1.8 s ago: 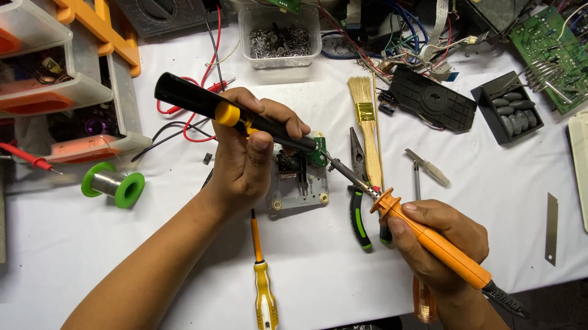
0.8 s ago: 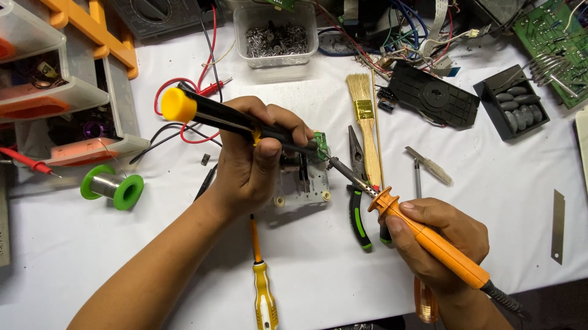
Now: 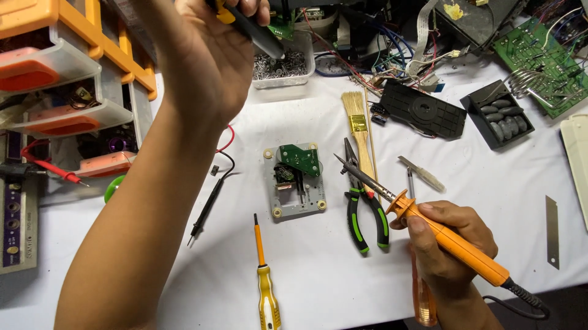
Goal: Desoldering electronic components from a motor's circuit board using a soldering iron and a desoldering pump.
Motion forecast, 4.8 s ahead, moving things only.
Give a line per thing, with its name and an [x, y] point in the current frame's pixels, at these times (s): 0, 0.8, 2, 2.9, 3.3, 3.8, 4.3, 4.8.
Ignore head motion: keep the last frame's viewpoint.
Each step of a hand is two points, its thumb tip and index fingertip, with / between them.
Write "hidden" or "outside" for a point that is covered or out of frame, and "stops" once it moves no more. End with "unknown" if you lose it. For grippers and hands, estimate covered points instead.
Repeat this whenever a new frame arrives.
orange soldering iron: [430, 227] [429, 228] [415, 235] [388, 246] [382, 248] [385, 248] stops
black and yellow desoldering pump: [230, 14] [221, 21] [264, 129] [266, 131] [266, 133] [262, 135] [256, 132] [266, 141]
left hand: outside/[227, 10] outside [285, 149]/[282, 125] [289, 151]/[283, 127] [288, 151]/[282, 128] [282, 156]/[279, 130] [275, 151]/[271, 127] [286, 161]/[283, 137]
right hand: [416, 217]/[425, 211] [414, 218]/[423, 214] [400, 226]/[408, 219] [379, 239]/[389, 234] [369, 246]/[383, 241] [375, 246]/[384, 241] stops

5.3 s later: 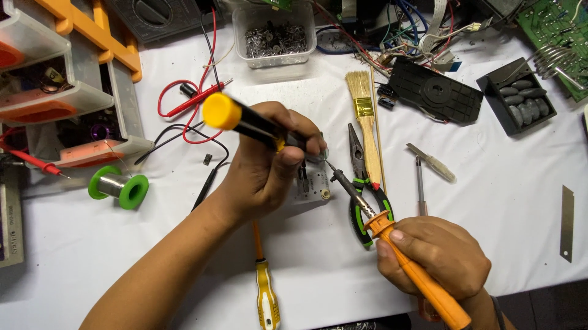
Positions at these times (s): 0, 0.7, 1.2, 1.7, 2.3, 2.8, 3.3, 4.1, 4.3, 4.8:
orange soldering iron: [394, 241] [455, 233] [449, 234] [471, 227] [573, 70] [472, 103] outside outside [540, 127] [470, 144]
black and yellow desoldering pump: [262, 131] hidden hidden hidden outside outside [160, 191] [222, 182] [224, 189] [220, 146]
right hand: [383, 237]/[396, 231] [450, 219]/[462, 221] [444, 225]/[456, 220] [469, 221]/[484, 217] outside/[569, 65] [471, 99]/[475, 86] outside outside [544, 119]/[551, 104] [469, 138]/[467, 128]

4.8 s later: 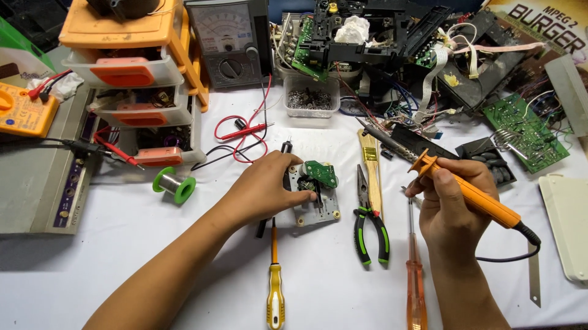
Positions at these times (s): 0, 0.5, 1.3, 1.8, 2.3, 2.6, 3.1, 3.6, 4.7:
orange soldering iron: [443, 177] [448, 177] [461, 172] [455, 177] [403, 202] [395, 207] [395, 212] stops
gray motor assembly with green circuit board: [313, 193] [314, 197] [296, 176] [288, 168] [304, 178] [308, 185] [313, 185] stops
left hand: [315, 198]/[301, 164] [313, 209]/[305, 176] [292, 179]/[285, 165] [254, 149]/[282, 147] [273, 171]/[292, 157] [276, 180]/[293, 165] [281, 185]/[295, 177] [280, 187]/[293, 179] [282, 182]/[297, 173]
right hand: [442, 172]/[441, 167] [447, 171]/[447, 166] [463, 169]/[461, 165] [459, 177]/[458, 169] [401, 201]/[398, 192] [392, 208]/[389, 197] [393, 212]/[391, 203] stops

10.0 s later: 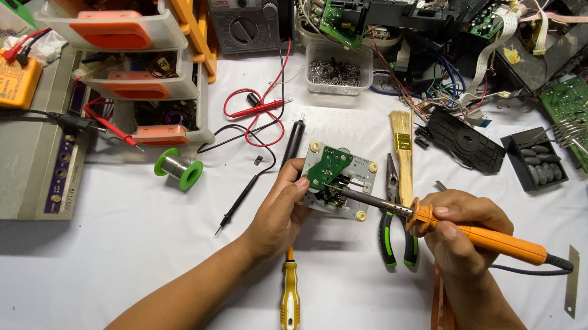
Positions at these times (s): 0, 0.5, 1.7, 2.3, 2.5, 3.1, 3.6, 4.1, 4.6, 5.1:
orange soldering iron: [443, 225] [443, 225] [459, 218] [471, 213] [473, 213] [476, 213] [477, 208] [471, 208] [461, 208] [446, 213]
black and yellow desoldering pump: [292, 148] [292, 148] [292, 148] [292, 148] [292, 148] [292, 148] [292, 181] [255, 161] [194, 132] [176, 127]
left hand: [305, 179]/[321, 169] [306, 180]/[322, 170] [299, 169]/[325, 165] [315, 177]/[328, 171] [319, 177]/[330, 170] [322, 181]/[322, 161] [299, 189]/[283, 155] [246, 147]/[264, 146] [220, 136]/[206, 105] [186, 130]/[180, 105]
right hand: [443, 223]/[441, 212] [441, 225]/[440, 212] [464, 217]/[462, 207] [474, 212]/[474, 204] [478, 212]/[477, 203] [479, 210]/[480, 203] [478, 205]/[480, 199] [473, 205]/[473, 197] [462, 204]/[463, 198] [442, 207]/[442, 200]

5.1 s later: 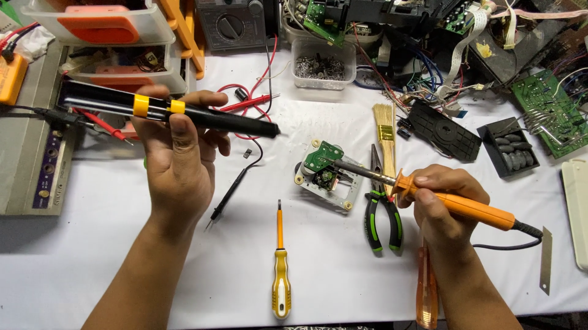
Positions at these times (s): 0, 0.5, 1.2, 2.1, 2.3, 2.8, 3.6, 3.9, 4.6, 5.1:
orange soldering iron: [425, 195] [435, 188] [418, 209] [407, 207] [408, 205] [409, 205] [420, 209] [432, 205] [444, 194] [425, 192]
black and yellow desoldering pump: [168, 109] [159, 119] [221, 139] [257, 161] [263, 161] [264, 157] [269, 149] [263, 146] [220, 148] [207, 148]
left hand: [177, 117]/[171, 94] [169, 130]/[171, 106] [219, 148]/[239, 133] [270, 178]/[271, 162] [274, 178]/[274, 161] [272, 174]/[275, 158] [263, 168]/[266, 150] [255, 165]/[251, 139] [233, 164]/[236, 146] [228, 164]/[231, 146]
right hand: [422, 190]/[421, 184] [428, 187]/[430, 180] [412, 207]/[413, 199] [401, 208]/[401, 198] [401, 208]/[402, 198] [402, 207]/[402, 197] [415, 206]/[415, 198] [427, 202]/[430, 195] [442, 190]/[443, 187] [422, 189]/[421, 185]

